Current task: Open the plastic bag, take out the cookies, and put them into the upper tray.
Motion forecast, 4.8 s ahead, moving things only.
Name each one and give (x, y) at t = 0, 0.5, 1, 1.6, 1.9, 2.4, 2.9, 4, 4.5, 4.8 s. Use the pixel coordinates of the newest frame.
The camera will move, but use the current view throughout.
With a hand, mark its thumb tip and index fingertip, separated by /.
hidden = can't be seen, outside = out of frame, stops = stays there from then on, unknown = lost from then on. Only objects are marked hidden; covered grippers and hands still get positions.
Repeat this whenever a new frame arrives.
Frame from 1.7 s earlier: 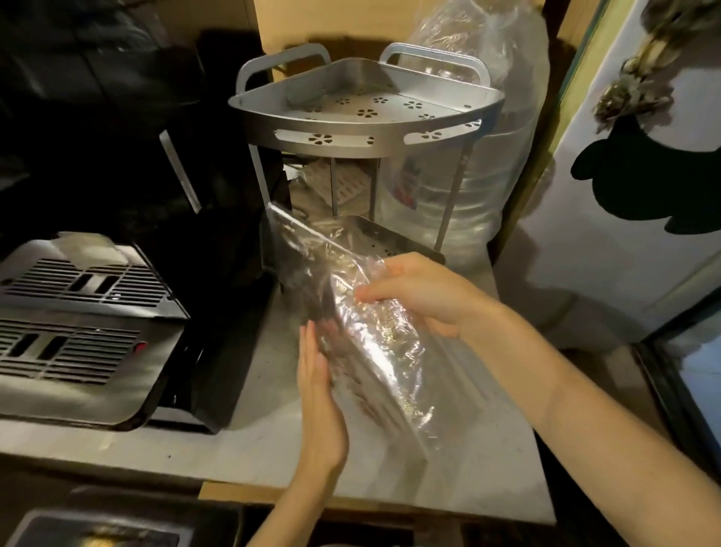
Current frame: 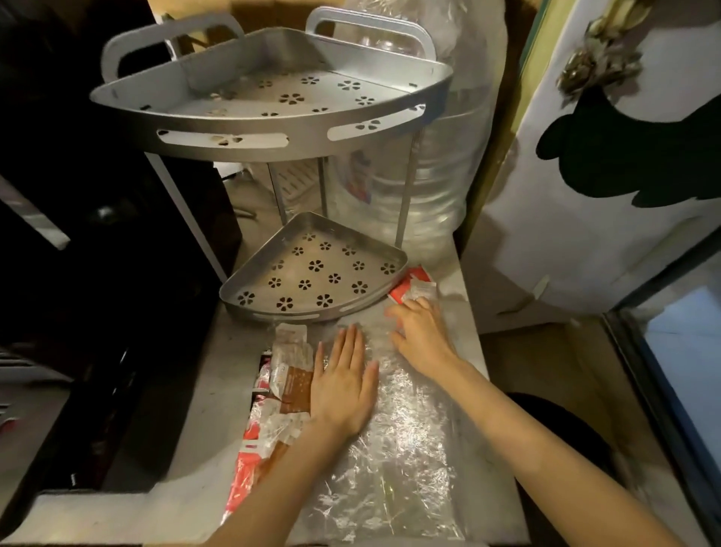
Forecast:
clear plastic cookie bag: (366, 434) (365, 431) (362, 431) (352, 427) (360, 428) (396, 431) (385, 428) (358, 442) (364, 434) (357, 420)
bunch of brown and white cookie packets: (287, 397) (287, 397) (287, 397) (287, 397) (287, 397) (287, 397) (287, 397) (305, 389) (329, 374) (334, 346)
left hand: (376, 360)/(358, 322) (369, 362)/(362, 323) (382, 385)/(389, 367) (407, 472)/(403, 415) (397, 465)/(399, 411) (403, 471)/(403, 417) (406, 455)/(406, 411) (308, 460)/(274, 436) (310, 454)/(300, 414) (272, 356)/(292, 346)
right hand: (389, 323)/(383, 302) (424, 314)/(419, 310) (453, 335)/(452, 331) (395, 414)/(410, 411) (434, 406)/(433, 418) (528, 395)/(520, 394) (513, 379)/(521, 342) (302, 405)/(303, 330) (338, 384)/(342, 337) (359, 348)/(363, 324)

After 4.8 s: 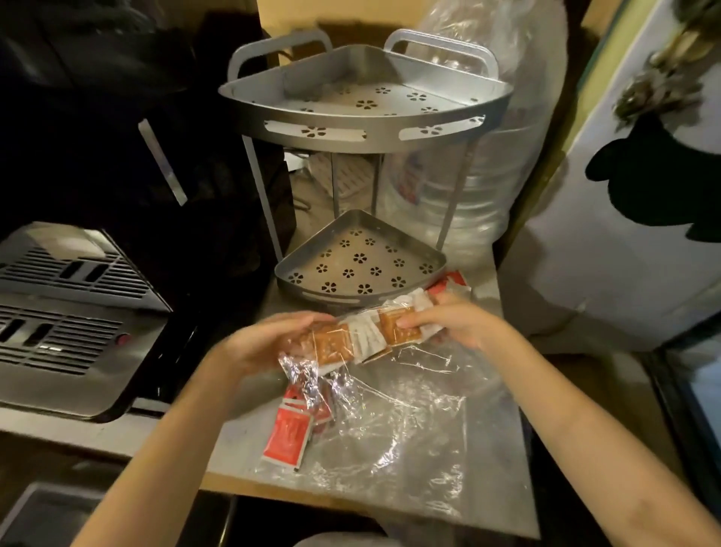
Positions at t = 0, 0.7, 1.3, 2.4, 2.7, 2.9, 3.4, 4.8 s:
clear plastic cookie bag: (389, 389) (402, 354) (436, 91) outside outside (381, 14) (385, 16) outside
bunch of brown and white cookie packets: (366, 335) (398, 269) outside outside outside outside outside (388, 92)
left hand: (323, 319)/(336, 320) (381, 283)/(384, 287) outside outside outside outside outside outside
right hand: (395, 330)/(400, 311) (428, 284)/(425, 265) outside outside outside outside outside outside

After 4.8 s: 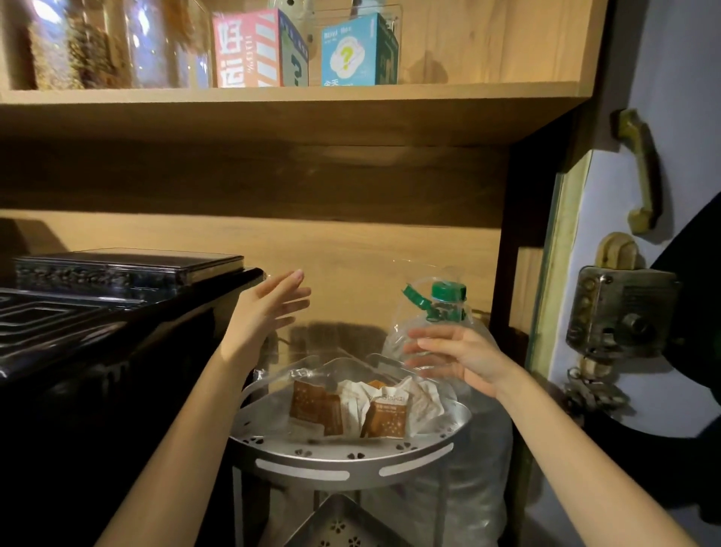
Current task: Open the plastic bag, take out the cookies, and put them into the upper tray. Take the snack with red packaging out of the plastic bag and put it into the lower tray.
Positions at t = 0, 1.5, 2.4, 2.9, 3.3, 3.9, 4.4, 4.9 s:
clear plastic cookie bag: (355, 344) (375, 245) (406, 322) (416, 393) (472, 405) (513, 496) outside outside
left hand: (301, 271)/(305, 271) (309, 237)/(315, 227) (314, 285)/(285, 237) (335, 312)/(331, 305) (418, 306)/(424, 295) (437, 497)/(407, 397) outside outside
right hand: (418, 346)/(405, 337) (437, 308)/(424, 299) (503, 290)/(518, 250) (521, 364)/(515, 343) (496, 409)/(479, 342) (556, 432)/(549, 410) outside outside

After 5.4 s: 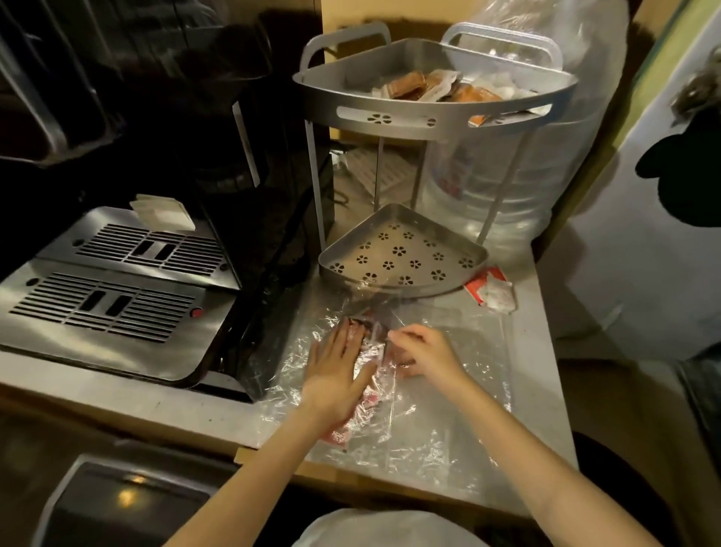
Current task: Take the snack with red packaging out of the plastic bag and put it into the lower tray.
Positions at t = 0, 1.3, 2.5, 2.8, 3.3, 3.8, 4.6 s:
clear plastic bag for red snacks: (417, 400) (423, 396) (492, 341) (460, 376) (451, 389) (465, 394) (463, 390)
bunch of red snack packets: (355, 383) (360, 368) (424, 339) (384, 364) (377, 379) (369, 375) (369, 375)
left hand: (373, 356)/(360, 321) (411, 359)/(400, 319) (419, 327)/(432, 338) (390, 343)/(380, 333) (394, 360)/(365, 338) (484, 329)/(474, 291) (481, 337)/(471, 303)
right hand: (388, 336)/(388, 337) (474, 369)/(471, 368) (548, 273)/(523, 260) (531, 332)/(510, 324) (514, 361)/(529, 341) (494, 305)/(491, 281) (507, 306)/(500, 303)

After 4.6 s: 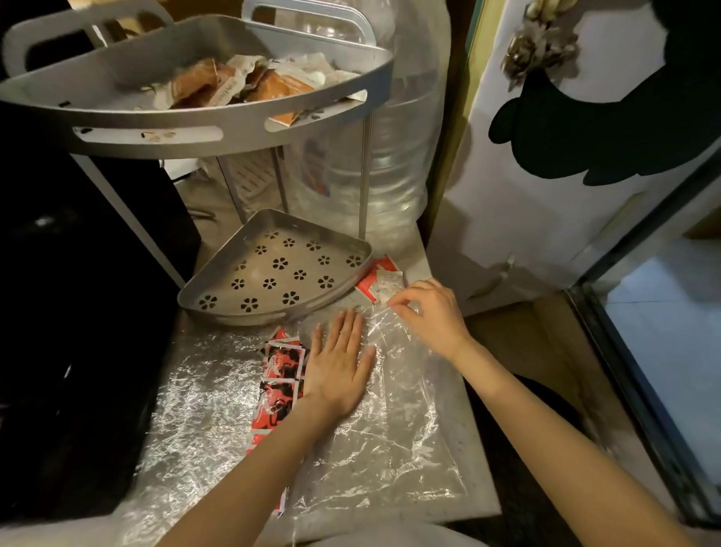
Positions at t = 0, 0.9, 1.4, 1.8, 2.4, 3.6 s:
clear plastic bag for red snacks: (360, 412) (361, 421) (357, 423) (370, 413) (355, 416) (329, 403)
bunch of red snack packets: (278, 400) (278, 400) (278, 400) (278, 400) (294, 387) (287, 365)
left hand: (372, 347)/(359, 308) (405, 412)/(413, 381) (467, 462)/(474, 407) (459, 474)/(464, 422) (300, 419)/(275, 387) (281, 429)/(272, 381)
right hand: (394, 304)/(387, 302) (438, 304)/(438, 298) (443, 361)/(456, 324) (493, 370)/(506, 345) (325, 354)/(329, 311) (309, 337)/(316, 327)

